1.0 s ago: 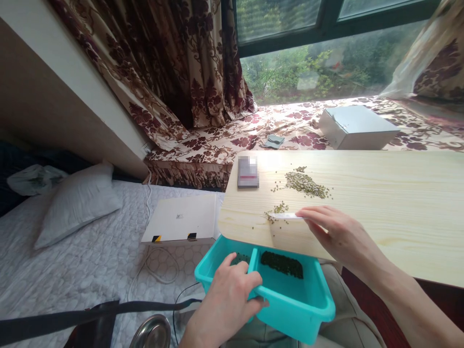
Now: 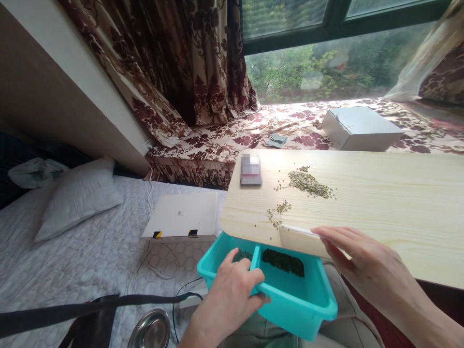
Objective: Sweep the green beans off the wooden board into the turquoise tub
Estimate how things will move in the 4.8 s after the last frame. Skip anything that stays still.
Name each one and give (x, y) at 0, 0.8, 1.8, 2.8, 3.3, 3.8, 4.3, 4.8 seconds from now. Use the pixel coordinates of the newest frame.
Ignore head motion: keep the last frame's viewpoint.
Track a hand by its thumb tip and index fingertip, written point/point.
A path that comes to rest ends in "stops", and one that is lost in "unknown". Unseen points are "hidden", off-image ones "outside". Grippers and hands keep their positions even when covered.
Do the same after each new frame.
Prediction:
turquoise two-compartment tub: (267, 278) (266, 276) (267, 278) (253, 277) (268, 283) (269, 282) (270, 283) (267, 279)
white scraper card: (303, 232) (292, 235) (302, 237) (269, 225) (308, 234) (320, 226) (309, 226) (306, 227)
left hand: (265, 299)/(258, 289) (267, 300)/(258, 287) (266, 299)/(258, 289) (251, 296)/(247, 289) (267, 305)/(259, 292) (268, 303)/(260, 292) (269, 305)/(261, 293) (264, 300)/(258, 291)
right hand: (327, 237)/(311, 231) (316, 239)/(297, 236) (325, 242)/(311, 239) (286, 225)/(271, 224) (334, 237)/(318, 231) (340, 227)/(325, 222) (326, 224)/(312, 220) (324, 227)/(310, 223)

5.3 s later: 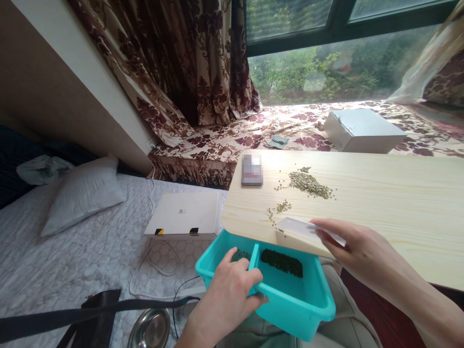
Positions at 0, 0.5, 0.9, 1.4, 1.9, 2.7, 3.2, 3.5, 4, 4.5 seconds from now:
white scraper card: (304, 229) (305, 228) (304, 229) (307, 236) (304, 234) (297, 231) (297, 239) (304, 229) (294, 229) (303, 237)
right hand: (321, 229)/(306, 224) (322, 229)/(309, 223) (320, 228)/(307, 225) (327, 236)/(312, 230) (319, 235)/(305, 228) (312, 232)/(297, 227) (315, 237)/(301, 234) (320, 232)/(306, 227) (307, 229)/(294, 226) (322, 237)/(308, 234)

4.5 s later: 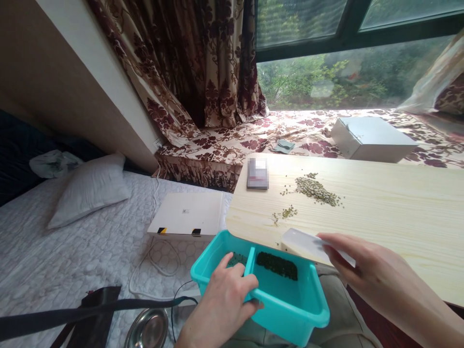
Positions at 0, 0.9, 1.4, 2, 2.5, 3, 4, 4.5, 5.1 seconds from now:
turquoise two-compartment tub: (260, 280) (276, 282) (278, 280) (280, 277) (279, 286) (280, 288) (291, 297) (285, 296) (284, 295)
white scraper card: (310, 245) (322, 223) (309, 215) (302, 211) (301, 213) (304, 217) (304, 226) (308, 231) (314, 231)
small cluster of green beans: (286, 214) (290, 215) (290, 215) (287, 216) (291, 216) (292, 217) (294, 223) (300, 226) (296, 223)
left hand: (257, 304)/(251, 296) (277, 316)/(265, 294) unknown
right hand: (329, 246)/(314, 241) (341, 225)/(327, 220) (326, 215)/(313, 210) (318, 210)/(304, 206) (320, 212)/(306, 212) (322, 217)/(307, 216) (322, 225)/(305, 222) (327, 229)/(310, 229) (333, 232)/(316, 230)

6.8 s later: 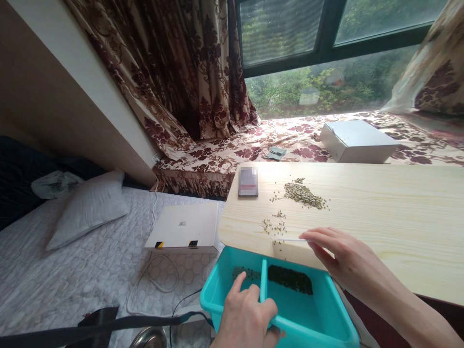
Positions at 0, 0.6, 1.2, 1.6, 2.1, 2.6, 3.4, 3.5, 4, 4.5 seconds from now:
white scraper card: (294, 242) (301, 242) (298, 243) (295, 244) (305, 253) (300, 246) (298, 222) (296, 222) (300, 228) (307, 235)
left hand: (280, 338)/(268, 319) (276, 335)/(266, 320) stops
right hand: (313, 238)/(300, 239) (322, 241)/(306, 242) (317, 240)/(302, 241) (316, 241)/(300, 244) (324, 248)/(309, 250) (319, 247)/(303, 249) (315, 221)/(302, 220) (314, 221)/(302, 221) (318, 227)/(304, 226) (324, 234)/(309, 231)

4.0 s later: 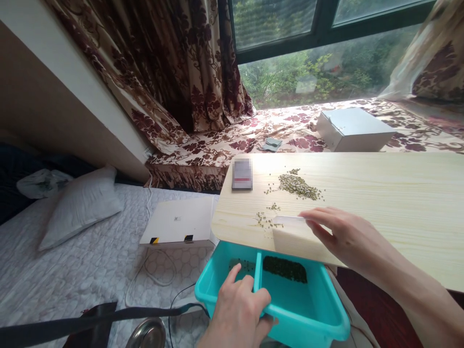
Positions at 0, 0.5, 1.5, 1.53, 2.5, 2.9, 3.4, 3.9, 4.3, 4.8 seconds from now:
white scraper card: (294, 219) (301, 226) (287, 221) (290, 222) (302, 229) (298, 232) (300, 233) (303, 236) (304, 240) (310, 242)
right hand: (312, 218)/(298, 218) (319, 225)/(303, 222) (303, 214)/(291, 219) (304, 214)/(293, 220) (321, 225)/(306, 226) (317, 227)/(304, 228) (319, 230)/(305, 232) (322, 233)/(308, 235) (322, 236)/(306, 238) (328, 239)/(311, 241)

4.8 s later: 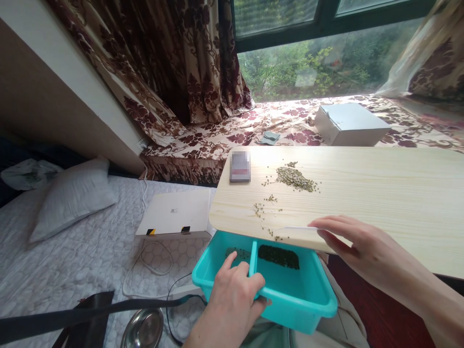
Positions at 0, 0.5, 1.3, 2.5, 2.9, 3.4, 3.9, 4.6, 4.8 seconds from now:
turquoise two-compartment tub: (265, 276) (260, 275) (260, 275) (258, 274) stops
white scraper card: (304, 230) (292, 227) (293, 233) (282, 227) (289, 243) (281, 230) (271, 205) (284, 210) (272, 207)
small cluster of green beans: (266, 214) (264, 211) (263, 209) (262, 207) (261, 207) (261, 204) (261, 208) stops
left hand: (262, 300)/(257, 292) (256, 299)/(253, 293) (256, 298)/(254, 293) (255, 296)/(252, 290) (254, 298)/(249, 291) (257, 302)/(252, 293) (252, 298)/(247, 289) stops
right hand: (322, 227)/(305, 229) (312, 224)/(299, 224) (315, 230)/(301, 231) (299, 222)/(286, 223) (304, 238)/(293, 242) (295, 224)/(283, 223) (287, 201)/(277, 201) (302, 208)/(291, 208) (290, 204)/(280, 205)

